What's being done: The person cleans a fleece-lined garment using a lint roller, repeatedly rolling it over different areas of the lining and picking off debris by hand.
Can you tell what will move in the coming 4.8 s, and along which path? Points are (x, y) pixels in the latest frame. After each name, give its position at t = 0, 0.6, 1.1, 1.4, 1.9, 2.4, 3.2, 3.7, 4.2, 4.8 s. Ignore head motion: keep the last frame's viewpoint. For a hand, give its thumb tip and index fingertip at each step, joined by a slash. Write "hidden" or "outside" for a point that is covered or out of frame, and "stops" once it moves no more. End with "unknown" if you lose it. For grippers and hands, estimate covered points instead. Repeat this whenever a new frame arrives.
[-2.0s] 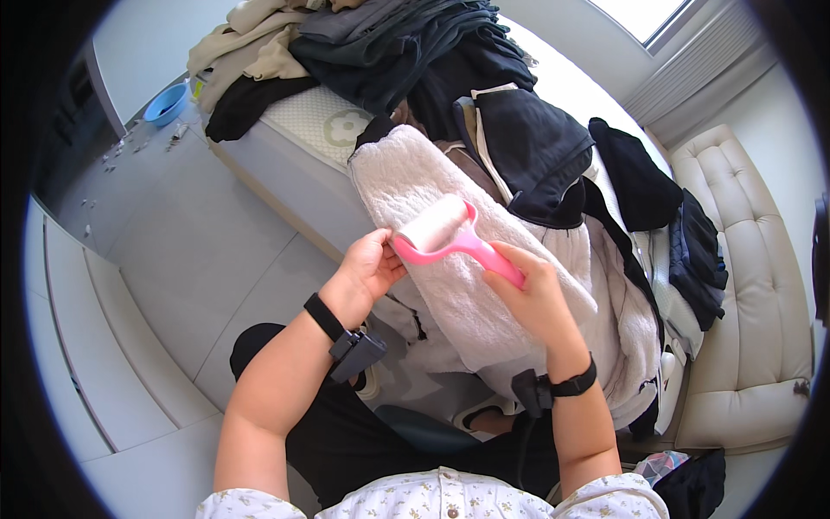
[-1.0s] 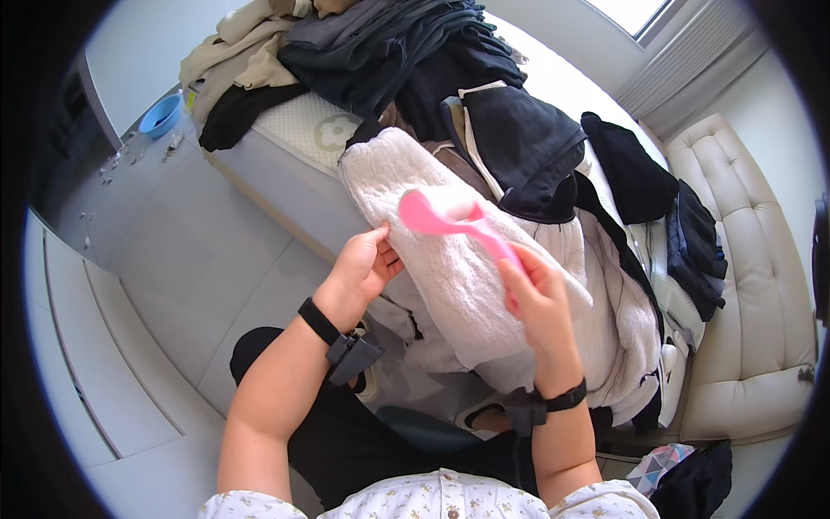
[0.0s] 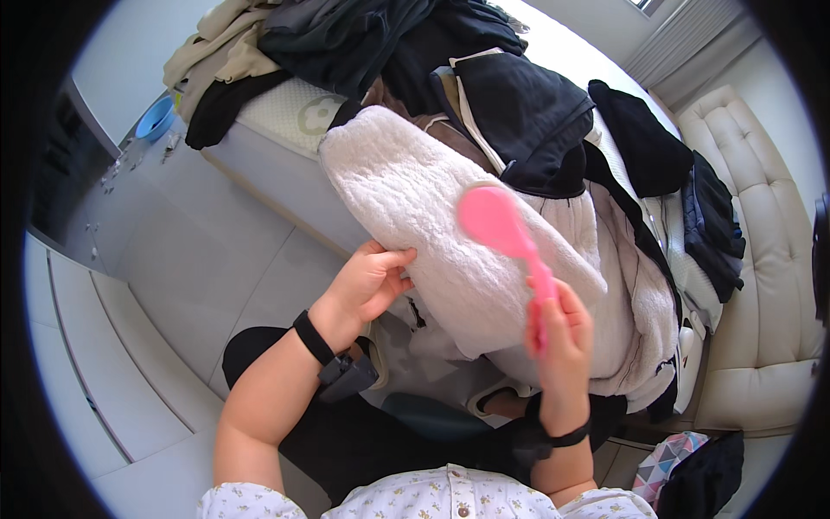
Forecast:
pink lint roller: (508, 239) (459, 258) (451, 244) (485, 235) (470, 243) (548, 204) (524, 219) (524, 219) (524, 219) (523, 227)
black jacket with cream fleece lining: (506, 275) (521, 257) (526, 256) (542, 254) (541, 253) (524, 268) (534, 280) (534, 280) (534, 280) (502, 267)
left hand: (413, 242)/(420, 226) (413, 233)/(423, 212) (413, 226)/(416, 201) (414, 230)/(418, 205) (415, 224)/(420, 196) (407, 236)/(408, 205) (448, 286)/(473, 243) (442, 286)/(470, 245) (437, 254)/(448, 214) (321, 132)/(321, 129)
right hand: (536, 303)/(530, 280) (496, 318)/(500, 294) (503, 298)/(490, 279) (538, 293)/(526, 271) (505, 300)/(514, 269) (575, 260)/(575, 240) (799, 349)/(739, 227) (779, 349)/(719, 235) (771, 364)/(715, 243) (542, 271)/(548, 255)

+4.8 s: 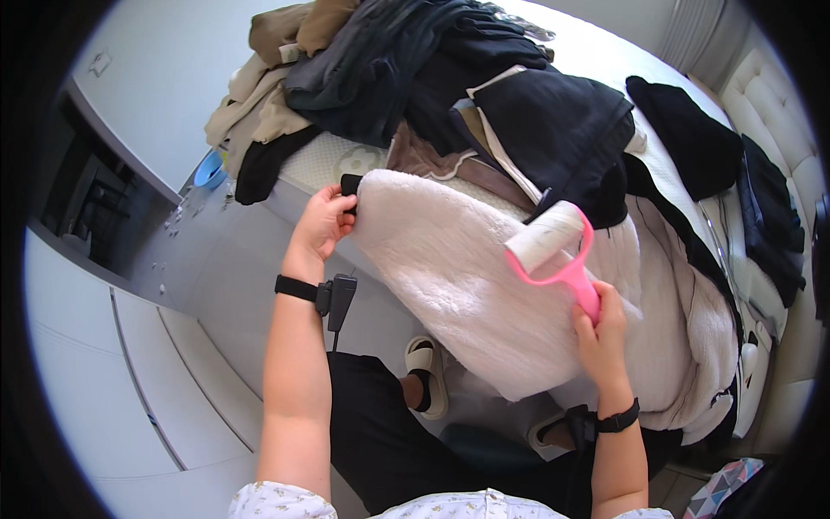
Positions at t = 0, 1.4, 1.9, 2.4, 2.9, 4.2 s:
pink lint roller: (560, 259) (479, 220) (399, 192) (379, 100) (511, 248) (727, 373)
black jacket with cream fleece lining: (538, 305) (529, 288) (489, 300) (487, 282) (546, 306) (632, 332)
left hand: (351, 185)/(353, 180) (357, 214)/(361, 215) (351, 218)/(356, 187) (361, 233)/(361, 183) (346, 209)/(322, 170) (467, 263)/(481, 244)
right hand: (584, 304)/(589, 286) (509, 224)/(513, 216) (430, 188)/(442, 192) (400, 111)/(397, 130) (538, 253)/(542, 240) (705, 389)/(708, 384)

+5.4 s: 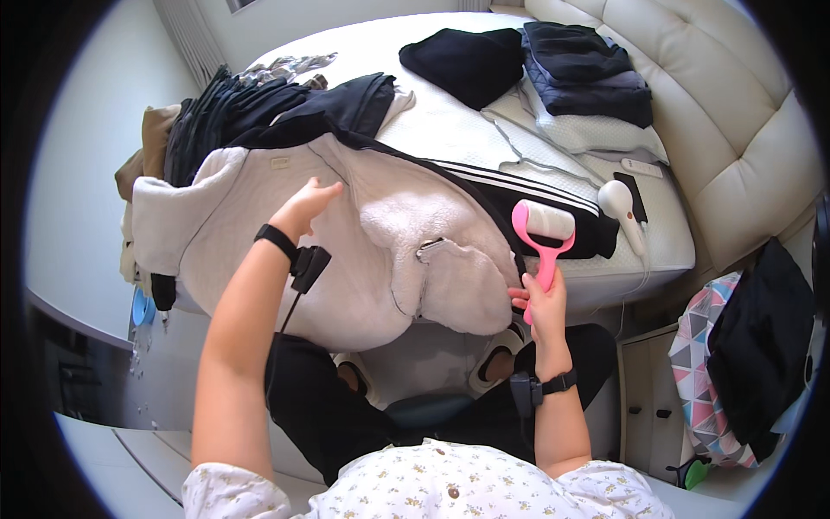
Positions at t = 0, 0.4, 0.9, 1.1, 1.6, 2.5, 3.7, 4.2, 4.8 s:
pink lint roller: (545, 247) (573, 224) (619, 146) (561, 163) (566, 193) (570, 202) (505, 217) (544, 220) (466, 167)
black jacket with cream fleece lining: (353, 247) (359, 242) (362, 205) (343, 212) (361, 212) (326, 189) (354, 194) (356, 201) (356, 201)
left hand: (344, 187)/(319, 181) (236, 196)/(201, 175) (216, 110)/(200, 108) (279, 139)/(259, 126) (387, 107)/(394, 105) (478, 211)/(458, 171) (428, 279)/(436, 245) (456, 274)/(462, 234) (457, 296)/(473, 249)
right hand: (525, 272)/(533, 263) (550, 270)/(559, 259) (593, 184)/(602, 172) (560, 201)/(565, 186) (557, 223)/(560, 215) (545, 218)/(551, 216) (521, 227)/(524, 214) (569, 268)/(574, 235) (478, 184)/(484, 163)

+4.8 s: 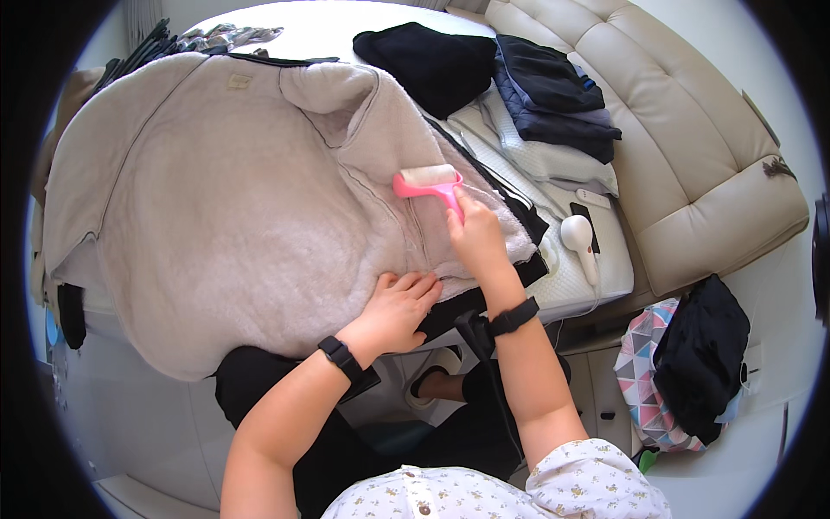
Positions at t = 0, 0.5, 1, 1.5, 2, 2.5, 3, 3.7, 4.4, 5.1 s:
pink lint roller: (438, 189) (453, 236) (463, 186) (456, 230) (456, 230) (456, 230) (444, 230) (453, 238) (461, 194) (467, 222)
right hand: (449, 211)/(456, 186) (467, 259)/(471, 230) (475, 218)/(484, 193) (446, 336)/(447, 315) (463, 320)/(472, 316) (476, 341)/(486, 327) (460, 278)/(465, 235) (477, 272)/(476, 233) (478, 221)/(485, 192) (500, 260)/(490, 222)

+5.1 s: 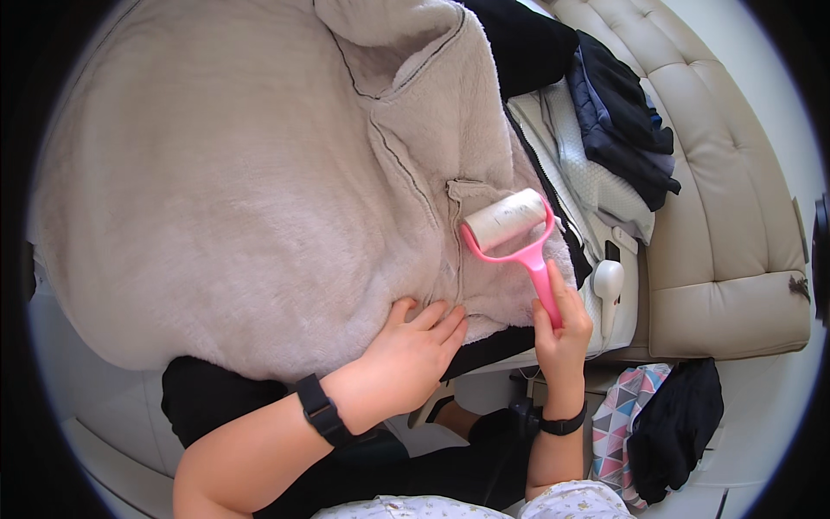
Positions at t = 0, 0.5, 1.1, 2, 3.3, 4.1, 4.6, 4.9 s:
pink lint roller: (520, 247) (529, 259) (529, 257) (532, 265) (531, 223) (527, 291) (559, 292) (499, 279)
black jacket with cream fleece lining: (298, 175) (298, 175) (301, 204) (331, 181) (303, 192) (313, 185) (312, 168) (304, 153)
left hand: (432, 373)/(462, 320) (434, 376)/(464, 322) (451, 169)/(474, 166) (504, 180)/(504, 180) (490, 166)/(480, 162) (481, 171)/(467, 169) (473, 166)/(459, 164) (461, 173)/(448, 169)
right hand: (542, 302)/(550, 258) (540, 310)/(557, 274) (547, 308)/(554, 274) (550, 315)/(556, 281) (555, 298)/(555, 257) (552, 346)/(555, 312) (576, 346)/(588, 305) (519, 325)/(531, 287)

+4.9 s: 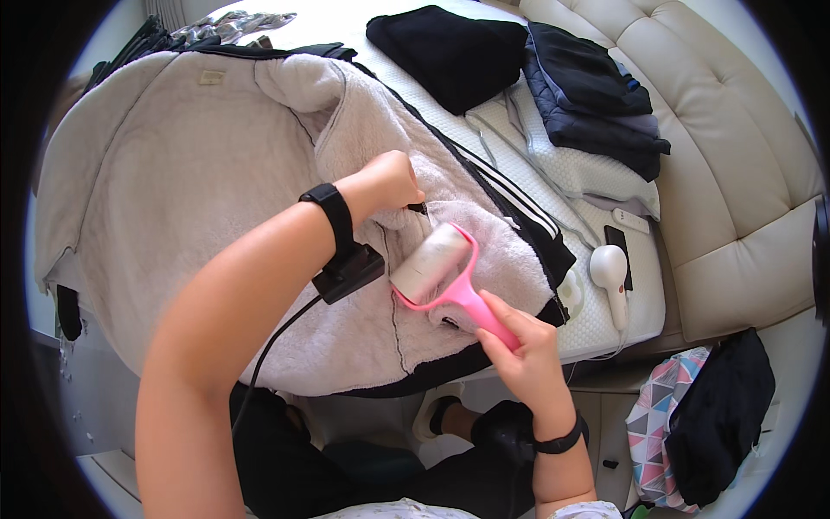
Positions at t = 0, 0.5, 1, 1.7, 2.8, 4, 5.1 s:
pink lint roller: (450, 285) (536, 322) (477, 221) (459, 200) (485, 199) (508, 239) (448, 361)
black jacket with cream fleece lining: (279, 208) (274, 219) (272, 218) (287, 216) (238, 236) stops
left hand: (417, 195)/(406, 194) (365, 259)/(342, 237) (415, 249)/(403, 244) (419, 259)/(418, 251) (210, 311)/(207, 313) (42, 257)/(48, 267) (370, 267)/(362, 250)
right hand: (482, 329)/(486, 289) (574, 354)/(575, 319) (506, 271)/(495, 272) (432, 257)/(449, 247) (457, 242)/(466, 242) (499, 287)/(506, 267) (481, 402)/(486, 362)

